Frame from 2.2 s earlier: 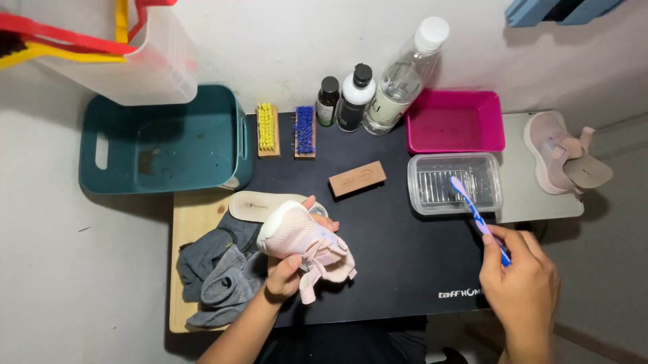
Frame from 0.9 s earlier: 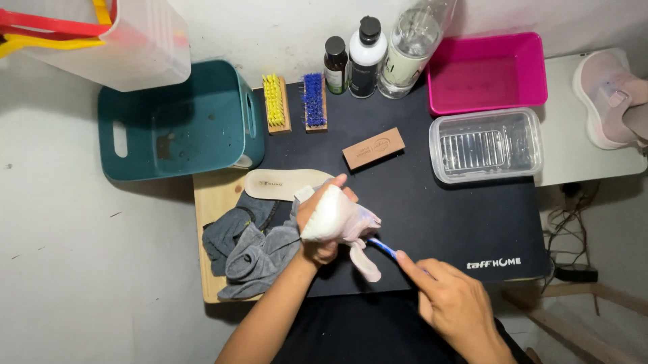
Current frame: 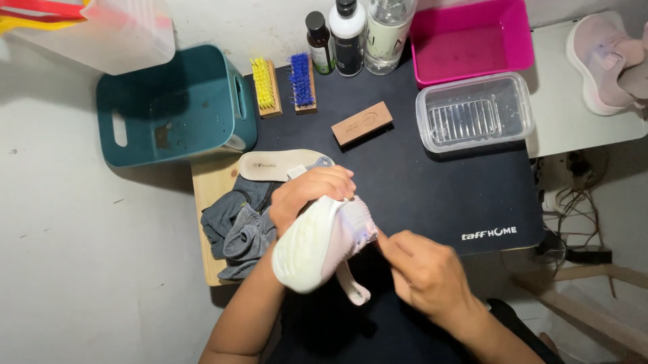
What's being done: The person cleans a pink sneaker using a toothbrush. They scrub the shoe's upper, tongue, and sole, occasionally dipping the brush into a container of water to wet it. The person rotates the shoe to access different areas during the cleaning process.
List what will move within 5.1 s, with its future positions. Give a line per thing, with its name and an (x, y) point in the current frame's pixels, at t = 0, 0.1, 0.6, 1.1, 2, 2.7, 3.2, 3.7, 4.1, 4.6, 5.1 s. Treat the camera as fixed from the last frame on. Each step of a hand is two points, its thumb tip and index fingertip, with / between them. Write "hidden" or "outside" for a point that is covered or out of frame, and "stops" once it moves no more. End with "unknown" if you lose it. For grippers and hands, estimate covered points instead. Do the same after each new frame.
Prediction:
pink sneaker: (322, 243) (304, 230) (292, 227) (276, 211) (291, 181) (310, 175) (321, 162) (292, 160) (288, 159) (319, 158) (318, 147)
blue toothbrush: (377, 234) (367, 251) (376, 226) (374, 242) (372, 240) (387, 231) (370, 225) (382, 212) (378, 211) stops
left hand: (323, 205)/(341, 202) (309, 211)/(322, 191) (331, 246)/(309, 181) (320, 235)/(294, 162) (322, 224)/(305, 142) (298, 180)/(315, 152) (297, 163)/(311, 135) (262, 167)/(278, 138) (249, 168)/(263, 139) (272, 164)/(289, 134) (265, 153)/(284, 124)
right hand: (404, 253)/(372, 232) (398, 274)/(374, 251) (413, 238)/(388, 224) (406, 256)/(391, 243) (397, 259)/(382, 236) (401, 244)/(390, 225) (381, 234)/(373, 233) (403, 230)/(395, 216) (402, 226)/(391, 215) (418, 213)/(395, 203) (409, 231)/(385, 213)

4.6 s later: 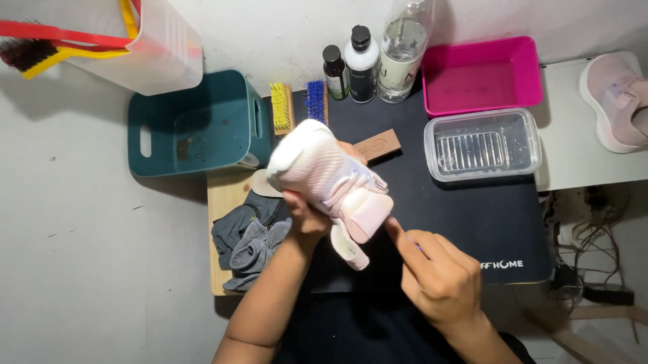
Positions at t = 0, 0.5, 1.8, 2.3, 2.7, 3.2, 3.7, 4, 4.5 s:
pink sneaker: (327, 178) (327, 167) (335, 188) (301, 184) (279, 180) (261, 181) (276, 182) (281, 181) (292, 184)
blue toothbrush: (376, 234) (377, 232) hidden (353, 244) (352, 249) (365, 237) (360, 220) (377, 221) (369, 215)
left hand: (282, 181)/(300, 153) (277, 170)/(296, 143) (290, 211)/(325, 155) (268, 211)/(321, 149) (242, 206)/(307, 141) (208, 215)/(281, 149) (225, 181)/(278, 139) (218, 227)/(278, 155) (204, 207)/(263, 136)
right hand: (415, 240)/(393, 229) (406, 257)/(383, 238) (404, 251)/(391, 257) (370, 264)/(361, 250) (379, 274)/(365, 260) (394, 258)/(381, 250) (385, 241)/(370, 233) (398, 244)/(387, 238) (394, 234)/(375, 223)

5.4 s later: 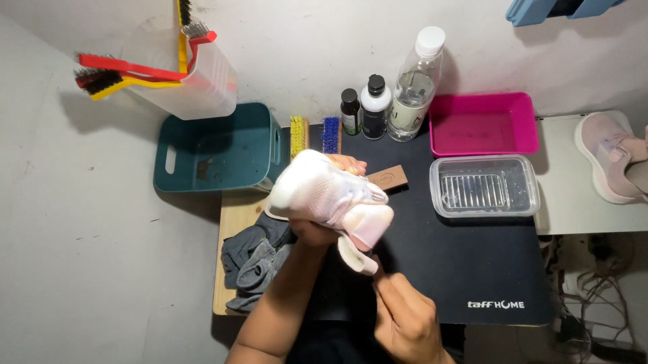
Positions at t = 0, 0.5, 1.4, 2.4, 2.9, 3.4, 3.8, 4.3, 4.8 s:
pink sneaker: (329, 200) (318, 192) (332, 185) (315, 178) (311, 174) (304, 181) (343, 234) (342, 245) (338, 252)
blue toothbrush: (377, 261) (392, 249) (378, 260) (367, 252) (378, 234) (382, 264) (425, 240) (389, 219) (396, 204)
left hand: (267, 214)/(324, 165) (272, 205)/(328, 163) (299, 195)/(353, 158) (281, 190)/(308, 158) (271, 188)/(320, 156) (257, 183)/(314, 156) (323, 212)/(362, 208) (327, 236)/(336, 205) (320, 241)/(339, 230)
right hand: (379, 284)/(371, 265) (407, 276)/(400, 258) (391, 288)/(383, 265) (380, 282)/(375, 259) (385, 266)/(380, 246) (394, 294)/(391, 274) (409, 262)/(426, 233) (372, 245)/(376, 229) (380, 228)/(381, 219)

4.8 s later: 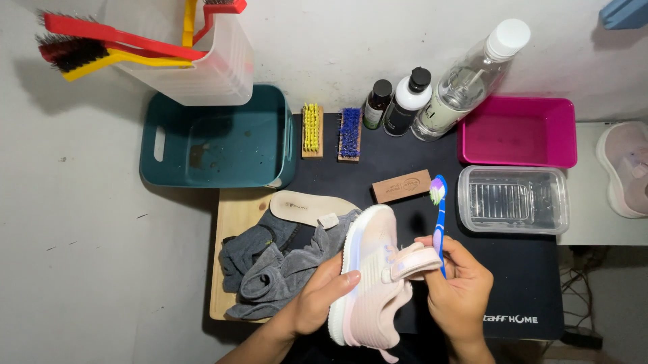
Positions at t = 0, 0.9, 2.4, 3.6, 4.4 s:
pink sneaker: (373, 280) (363, 300) (370, 286) (361, 298) (363, 296)
blue toothbrush: (439, 227) (405, 244) (452, 256) (408, 242) (406, 242)
left hand: (358, 272)/(375, 255) (332, 283)/(384, 322) (344, 266)/(366, 293) (347, 281)/(382, 283) (351, 285)/(381, 274)
right hand: (420, 254)/(420, 242) (404, 268)/(397, 258) (431, 289)/(428, 289) (396, 273)/(394, 258) (398, 271)/(395, 258)

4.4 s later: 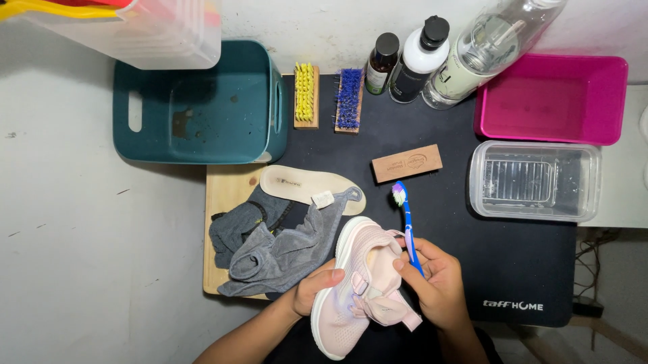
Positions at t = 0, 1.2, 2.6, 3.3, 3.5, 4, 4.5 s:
pink sneaker: (356, 286) (336, 271) (402, 299) stops
blue toothbrush: (408, 229) (402, 237) (556, 285) (605, 277) (570, 259) (563, 265) (584, 270)
clear plastic container: (535, 182) (535, 182) (535, 182) (542, 210) (546, 224) (546, 227) (532, 208)
left hand: (344, 275)/(378, 261) (333, 238)/(374, 288) (526, 195)/(497, 133) (543, 228)/(566, 175) (555, 248)/(585, 196) (549, 248)/(584, 198) (523, 216)/(524, 163)
right hand: (397, 261)/(394, 245) (392, 262)/(387, 249) (534, 305)/(514, 290) (603, 311)/(616, 284) (573, 298)/(578, 268) (580, 305)/(574, 276) (592, 302)/(603, 285)

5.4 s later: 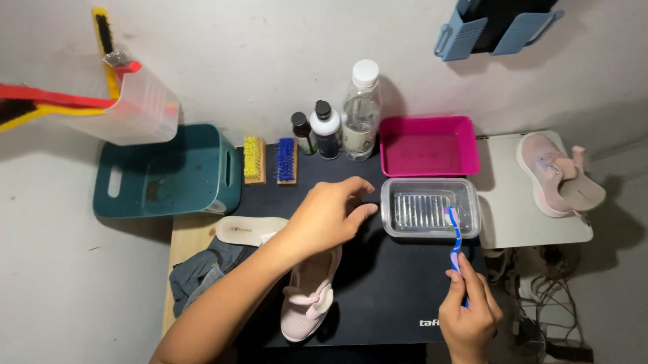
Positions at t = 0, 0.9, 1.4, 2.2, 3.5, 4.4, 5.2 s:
pink sneaker: (309, 288) (306, 294) (315, 300) (329, 288) (330, 285) (329, 277) (325, 269)
blue toothbrush: (458, 246) (362, 304) (348, 315) (372, 298) (379, 307) (390, 285) (397, 281)
left hand: (370, 208)/(369, 194) (284, 328)/(289, 286) (292, 335)/(300, 289) (294, 313)/(315, 270) (290, 301)/(313, 267) (294, 293)/(319, 249) (294, 289)/(317, 245)
right hand: (458, 272)/(460, 257) (382, 325)/(374, 309) (379, 338)/(358, 311) (414, 329)/(381, 300) (420, 320)/(389, 300) (428, 301)/(397, 281) (432, 297)/(402, 277)

